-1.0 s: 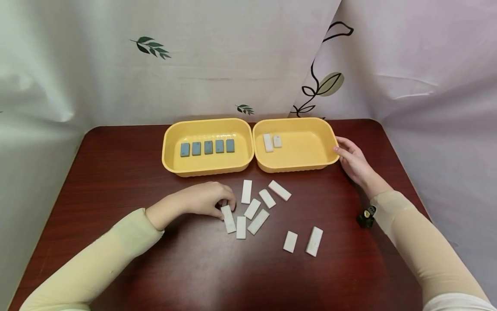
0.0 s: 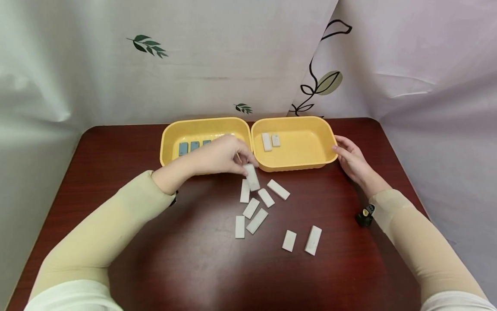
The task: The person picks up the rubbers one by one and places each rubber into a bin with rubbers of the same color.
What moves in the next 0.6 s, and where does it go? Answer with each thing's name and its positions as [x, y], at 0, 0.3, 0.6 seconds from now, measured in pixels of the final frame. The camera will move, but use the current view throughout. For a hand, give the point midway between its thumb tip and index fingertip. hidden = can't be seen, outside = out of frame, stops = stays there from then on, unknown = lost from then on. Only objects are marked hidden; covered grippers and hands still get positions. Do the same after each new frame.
white rectangular rubber: [252, 177] [263, 157] [275, 141]
left hand: [248, 172] [260, 149] [273, 133]

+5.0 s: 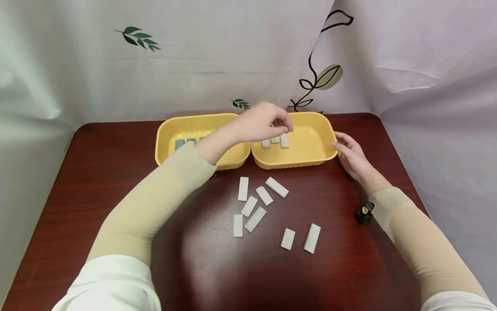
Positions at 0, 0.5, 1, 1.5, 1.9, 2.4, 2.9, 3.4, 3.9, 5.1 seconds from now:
white rectangular rubber: [243, 189] [243, 189] [243, 189] [243, 189] [243, 189] [243, 190] [242, 191] [241, 194] [244, 196] [290, 140]
left hand: [286, 130] [279, 162] [255, 190] [246, 190] [243, 188] [242, 188] [241, 187] [239, 186] [244, 190] [292, 127]

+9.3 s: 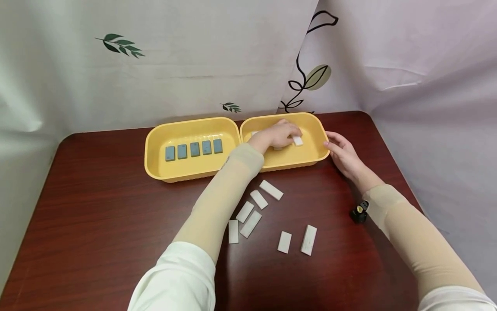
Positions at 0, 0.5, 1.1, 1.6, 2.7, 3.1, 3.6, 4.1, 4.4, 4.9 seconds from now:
white rectangular rubber: [271, 190] [271, 190] [271, 190] [271, 190] [271, 190] [272, 191] [273, 193] [273, 196] [283, 188] [296, 131]
left hand: [296, 136] [291, 138] [286, 140] [293, 133] [274, 191] [272, 192] [271, 192] [268, 196] [279, 189] [296, 129]

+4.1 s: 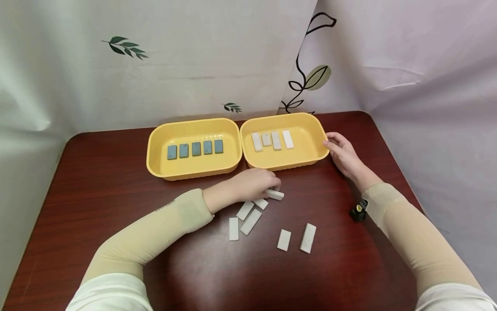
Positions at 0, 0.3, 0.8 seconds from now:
white rectangular rubber: [273, 194] [283, 187] [296, 131]
left hand: [268, 195] [278, 188] [295, 129]

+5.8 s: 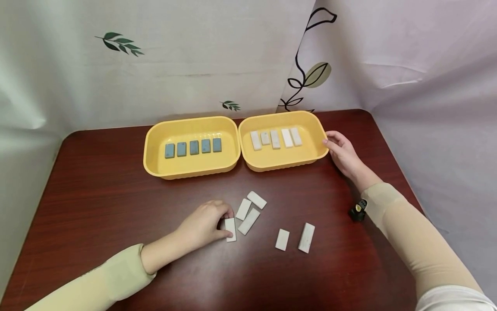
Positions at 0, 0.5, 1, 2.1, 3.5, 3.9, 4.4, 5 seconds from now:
white rectangular rubber: [230, 230] [229, 226] [234, 200] [259, 149] [258, 157] stops
left hand: [227, 231] [224, 222] [230, 195] [256, 141] [252, 151] [251, 147] [256, 149] [240, 200]

